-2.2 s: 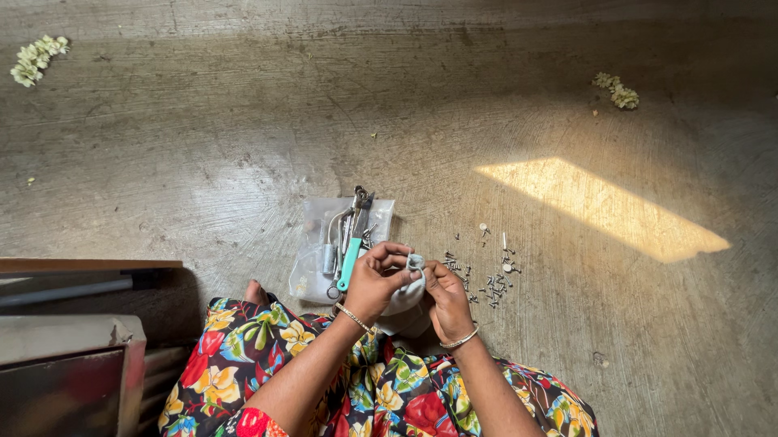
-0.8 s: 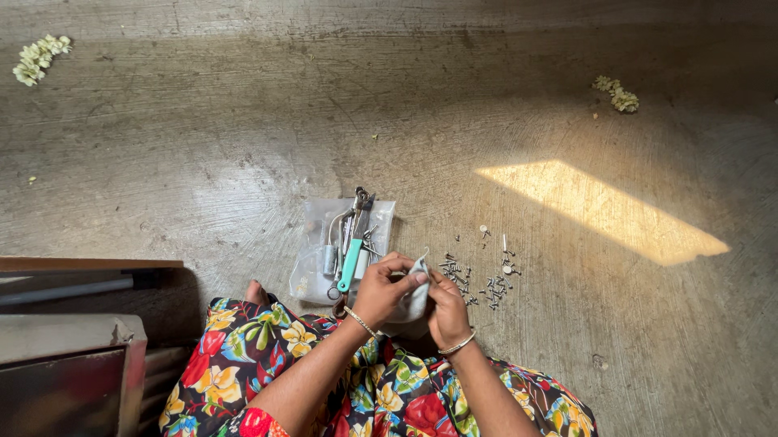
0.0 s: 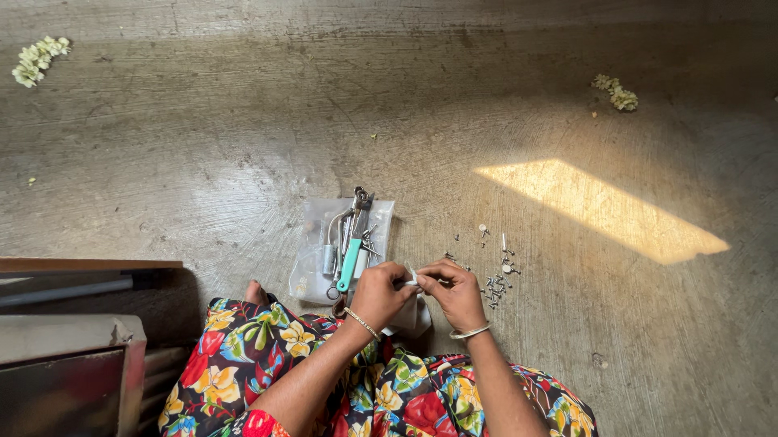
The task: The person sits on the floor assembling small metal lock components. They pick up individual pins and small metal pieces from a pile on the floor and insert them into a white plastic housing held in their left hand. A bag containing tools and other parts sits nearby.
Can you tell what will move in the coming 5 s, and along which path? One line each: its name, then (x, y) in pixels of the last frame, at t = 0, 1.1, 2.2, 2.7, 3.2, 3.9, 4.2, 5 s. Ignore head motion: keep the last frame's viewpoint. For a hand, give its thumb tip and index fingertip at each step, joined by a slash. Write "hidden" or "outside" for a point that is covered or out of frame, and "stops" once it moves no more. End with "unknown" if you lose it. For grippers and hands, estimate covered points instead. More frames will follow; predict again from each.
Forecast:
thin metal pin: hidden hidden hidden hidden hidden (430, 271) (427, 268) (521, 253)
left hand: (415, 287)/(404, 279) (422, 286)/(412, 284) (422, 284)/(413, 284) (421, 283)/(412, 284) (423, 279)/(415, 283) (421, 280)/(413, 287) (423, 332)/(420, 320) (416, 356)/(426, 344)
right hand: (420, 280)/(417, 275) (424, 273)/(428, 280) (422, 269)/(431, 278) (423, 267)/(431, 279) (422, 267)/(429, 275) (439, 259)/(443, 278) (429, 271)/(433, 273) (512, 254)/(521, 250)

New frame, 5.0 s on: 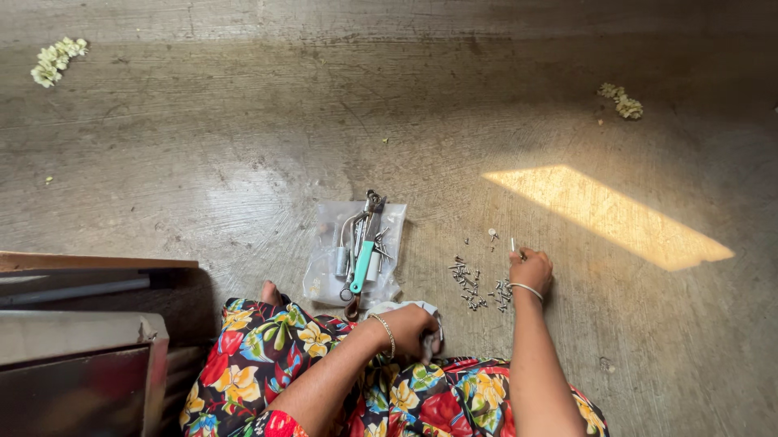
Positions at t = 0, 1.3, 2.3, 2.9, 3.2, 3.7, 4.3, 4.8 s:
pale grey cloth: (416, 319) (421, 323) (420, 305) (421, 299) (422, 293) (423, 308) stops
long silver pin: (513, 244) (431, 293) hidden (443, 269) (442, 273) (439, 279) hidden hidden
left hand: (422, 356)/(431, 344) (412, 282)/(410, 274) (422, 291)/(417, 288) (429, 279)/(429, 271) (426, 273)/(429, 269) (435, 287)/(434, 290) (437, 291)/(433, 290) (435, 290)/(429, 294)
right hand: (512, 255)/(521, 251) (442, 281)/(441, 273) (433, 294)/(435, 288) (439, 272)/(438, 269) (452, 275)/(457, 265) (440, 286)/(438, 275) (440, 284)/(441, 275) (433, 277)/(445, 284)

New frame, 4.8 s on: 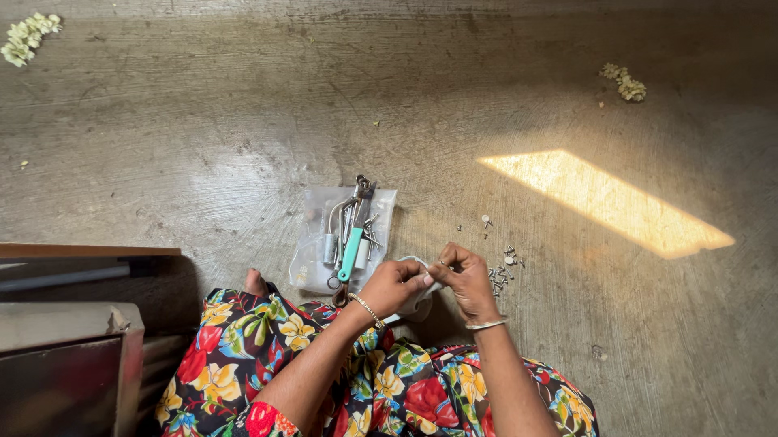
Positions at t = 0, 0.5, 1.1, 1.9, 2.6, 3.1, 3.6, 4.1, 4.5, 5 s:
long silver pin: hidden hidden (434, 259) (443, 253) (450, 248) (443, 257) (437, 267) hidden hidden hidden
left hand: (429, 279)/(423, 283) (431, 282)/(426, 281) (418, 264)/(422, 269) (415, 263)/(419, 263) (408, 258)/(409, 256) (411, 259)/(410, 253) (412, 262)/(409, 256) (411, 263)/(409, 256) (410, 260)/(407, 255) (415, 262)/(417, 257)
right hand: (427, 266)/(439, 273) (430, 270)/(435, 269) (434, 260)/(438, 253) (434, 258)/(437, 253) (447, 248)/(446, 242) (422, 267)/(423, 259) (426, 263)/(428, 255) (422, 265)/(424, 259) (431, 257)/(435, 252) (424, 270)/(426, 261)

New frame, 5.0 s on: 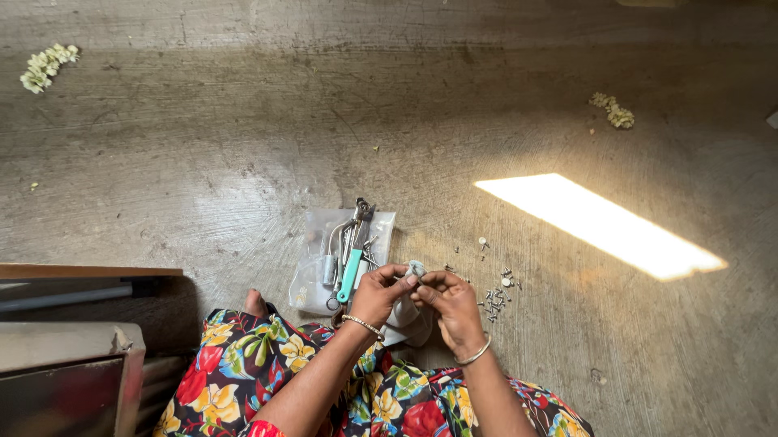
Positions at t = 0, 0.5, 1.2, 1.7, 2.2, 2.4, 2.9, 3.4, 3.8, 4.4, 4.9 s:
pale grey cloth: (410, 305) (402, 301) (388, 319) (419, 317) (411, 314) (409, 314) (413, 311) (415, 307) (414, 307) (410, 312) (409, 293)
small metal screw: hidden hidden hidden hidden (452, 282) (414, 290) (421, 282) (418, 284) (415, 286) (411, 289) hidden
left hand: (414, 281)/(416, 275) (411, 278)/(411, 271) (414, 363)/(410, 360) (414, 318)/(414, 301) (408, 290)/(409, 277) (407, 292)/(408, 262) (410, 291)/(408, 254) (411, 290)/(407, 255) (411, 290)/(408, 255) (411, 290)/(407, 254) (414, 286)/(389, 244)
right hand: (423, 289)/(425, 280) (412, 285)/(410, 287) (395, 281)/(396, 273) (465, 288)/(462, 284) (453, 290)/(454, 283) (424, 293)/(425, 287) (429, 284)/(426, 282) (432, 287)/(430, 283) (429, 285)/(427, 282) (424, 289)/(423, 285) (423, 282)/(416, 299)

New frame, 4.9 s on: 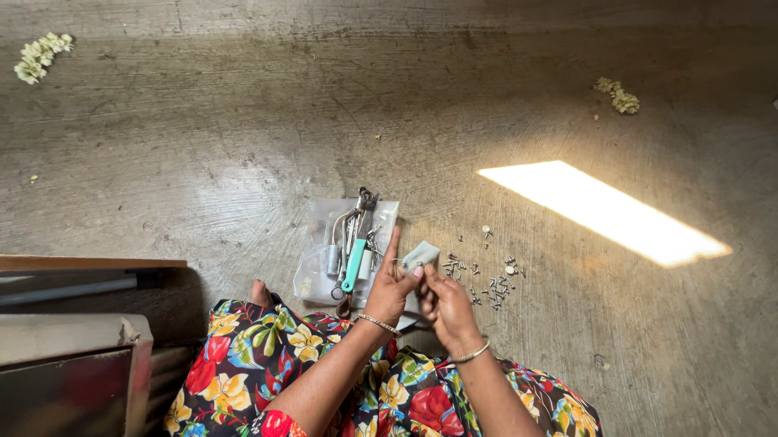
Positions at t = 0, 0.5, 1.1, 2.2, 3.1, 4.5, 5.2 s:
pale grey cloth: (417, 279) (417, 270) (420, 270) (418, 282) (427, 287) (429, 298) (432, 295)
left hand: (423, 272)/(397, 230) (425, 266)/(405, 232) (427, 269)/(409, 236) (422, 269)/(408, 236) (412, 258)/(417, 274) (430, 273)/(429, 278) (430, 275)/(425, 280)
right hand: (431, 268)/(424, 285) (432, 271)/(420, 273) (438, 268)/(428, 279) (434, 266)/(432, 274) (436, 270)/(440, 261) (440, 277)/(437, 267) (443, 267)/(442, 274)

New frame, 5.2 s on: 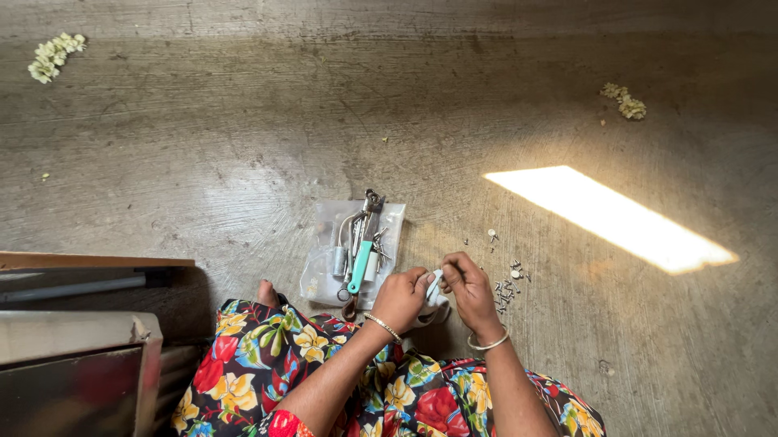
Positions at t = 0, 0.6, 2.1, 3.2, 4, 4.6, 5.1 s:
pale grey cloth: (434, 295) (431, 290) (423, 289) (423, 269) (425, 269) (428, 279) (429, 275)
left hand: (431, 274)/(426, 280) (433, 276)/(425, 276) (423, 269)/(425, 282) (424, 266)/(433, 266) (429, 267)/(435, 272) (434, 275)/(445, 273) (435, 280)/(435, 269)
right hand: (445, 266)/(444, 274) (452, 261)/(440, 272) (439, 272)/(439, 267) (432, 271)/(423, 277) (439, 269)/(427, 280) (447, 267)/(435, 277) (444, 274)/(438, 267)

